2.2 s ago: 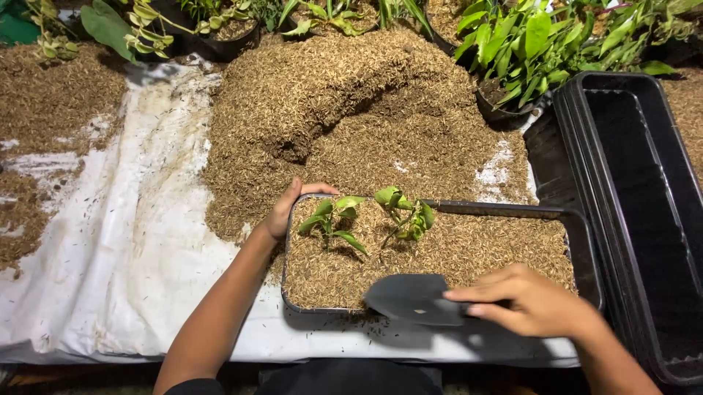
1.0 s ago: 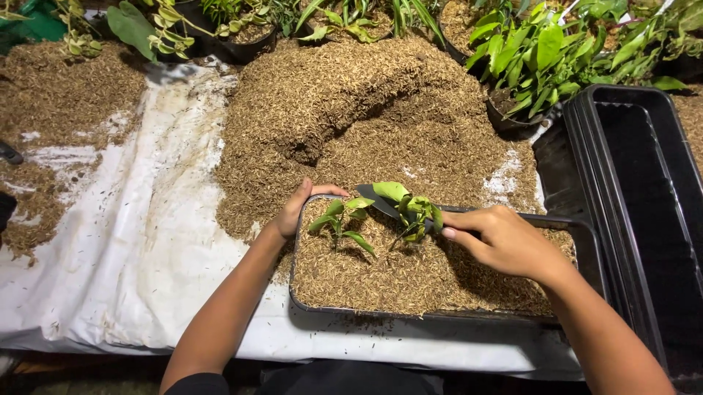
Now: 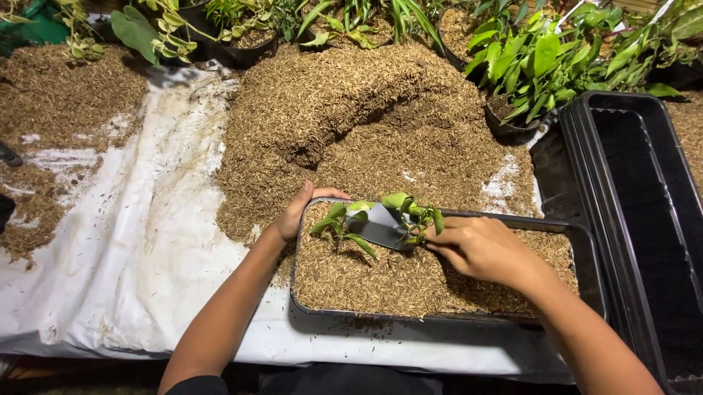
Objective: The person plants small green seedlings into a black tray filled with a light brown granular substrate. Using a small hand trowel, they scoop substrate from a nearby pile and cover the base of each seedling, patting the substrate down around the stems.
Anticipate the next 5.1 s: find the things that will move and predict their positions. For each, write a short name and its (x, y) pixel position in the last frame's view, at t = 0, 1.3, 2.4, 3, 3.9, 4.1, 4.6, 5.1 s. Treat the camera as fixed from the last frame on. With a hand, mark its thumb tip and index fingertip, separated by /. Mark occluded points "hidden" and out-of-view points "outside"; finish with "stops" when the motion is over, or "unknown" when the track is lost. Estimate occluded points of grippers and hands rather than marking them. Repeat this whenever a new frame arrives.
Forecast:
small dark hand trowel: (389, 227) (393, 221) (417, 292) (548, 190) (451, 175) (437, 181) (445, 181) (445, 181)
black tray filled with substrate: (446, 264) (446, 266) (445, 264) (443, 267) (400, 262) stops
left hand: (311, 175)/(352, 196) (308, 173)/(350, 191) (301, 180)/(348, 199) (305, 192)/(301, 216) (268, 180)/(273, 192) (276, 191)/(279, 203) (267, 184)/(299, 194) (265, 184)/(295, 192)
right hand: (439, 252)/(431, 247) (455, 246)/(440, 238) (467, 303)/(430, 289) (553, 226)/(559, 218) (460, 200)/(462, 194) (464, 216)/(458, 194) (431, 256)/(415, 263) (368, 212)/(347, 211)

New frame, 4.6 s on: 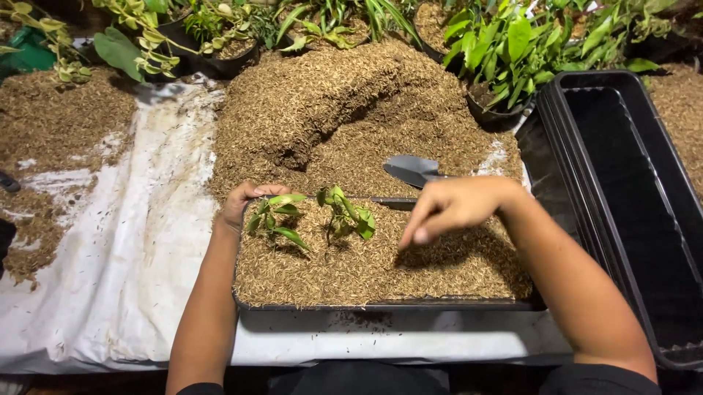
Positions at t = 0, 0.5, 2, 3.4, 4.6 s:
left hand: (255, 187)/(288, 194) (254, 187)/(284, 193) (253, 194)/(272, 203) (256, 189)/(278, 199) (250, 191)/(271, 201)
right hand: (416, 242)/(402, 251) (352, 205)/(333, 206) (388, 259)/(383, 255) (388, 263)/(401, 263) (393, 268)/(407, 266)

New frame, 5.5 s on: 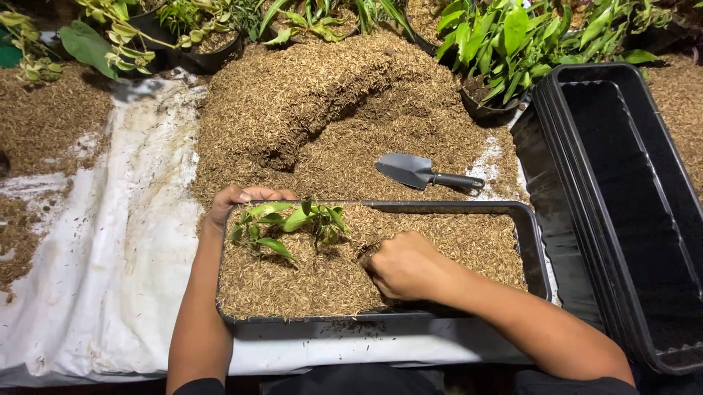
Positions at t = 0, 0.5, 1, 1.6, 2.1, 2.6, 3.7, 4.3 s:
small green seedling: hidden hidden (508, 38) (508, 37) (473, 75) (390, 213) (407, 220) (422, 226)
left hand: (237, 199)/(260, 208) (238, 196)/(264, 205) (245, 194)/(270, 205) (247, 196)/(264, 204) (238, 166)/(240, 160) (310, 211)/(324, 192) (385, 325)/(408, 185) (392, 235)/(419, 232)
right hand: (379, 278)/(391, 276) (390, 262)/(380, 259) (496, 60)/(493, 51) (491, 55)/(479, 56) (465, 111)/(461, 113) (395, 239)/(390, 236) (382, 248)/(379, 236) (397, 253)/(386, 233)

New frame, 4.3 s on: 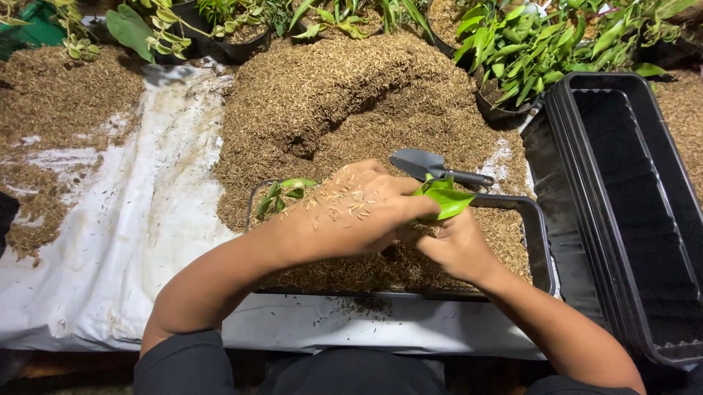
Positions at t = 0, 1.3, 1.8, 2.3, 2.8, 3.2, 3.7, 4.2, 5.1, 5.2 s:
small dark hand trowel: (436, 169) (436, 164) (436, 161) (484, 167) (429, 155) (438, 164) (478, 199) (447, 264) (475, 240) (489, 205)
small green seedling: (435, 205) (408, 190) (413, 179) (416, 175) (399, 180) stops
left hand: (407, 213)/(433, 210) (388, 193)/(413, 200) (394, 188)/(413, 192) (393, 183)/(420, 183) (379, 182)/(411, 176) (379, 174)/(404, 172) (379, 176)/(405, 175) (382, 178)/(407, 176) stops
right hand: (409, 233)/(400, 213) (450, 168)/(448, 157) (463, 185)/(457, 165) (507, 183)/(511, 187) (447, 165)/(433, 137) (458, 172)/(461, 159) (527, 217)/(533, 213) (517, 253)/(479, 243) (546, 236)/(510, 210) (557, 208)/(544, 198)

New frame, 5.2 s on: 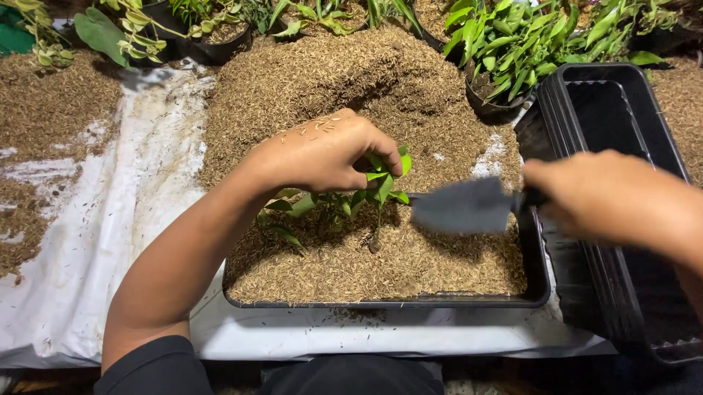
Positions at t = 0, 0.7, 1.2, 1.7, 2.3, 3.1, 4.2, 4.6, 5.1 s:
small dark hand trowel: (483, 205) (475, 137) (413, 154) (464, 155) (464, 255) (460, 234) (469, 213) (499, 167) (448, 141)
right hand: (554, 210)/(539, 200) (501, 151)/(500, 134) (418, 166)/(408, 149) (484, 169)/(481, 155) (501, 262)/(510, 250) (531, 242)/(499, 216) (537, 220)/(525, 203) (554, 180)/(546, 177) (471, 161)/(464, 138)

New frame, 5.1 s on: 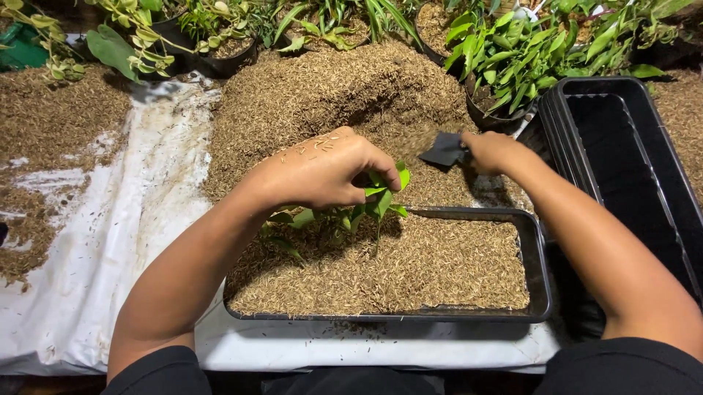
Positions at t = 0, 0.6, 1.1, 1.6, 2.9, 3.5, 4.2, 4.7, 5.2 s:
small dark hand trowel: (448, 151) (449, 163) (463, 262) (462, 264) (554, 118) (449, 179) (461, 208) (421, 257) (415, 277)
small green seedling: (384, 201) (383, 199) (381, 202) (381, 204) (384, 206) (381, 215) (379, 209) stops
left hand: (367, 204)/(390, 204) (367, 201)/(389, 201) (369, 201)/(390, 200) (374, 207)/(387, 210) (372, 209)/(392, 209) (384, 213)/(395, 207) (372, 212)/(385, 203) stops
right hand: (471, 171)/(464, 149) (481, 179)/(472, 162) (511, 276)/(519, 267) (521, 272)/(494, 250) (533, 164)/(522, 156) (423, 202)/(423, 195) (439, 224)/(442, 215) (416, 261)/(408, 258) (409, 284)/(396, 280)

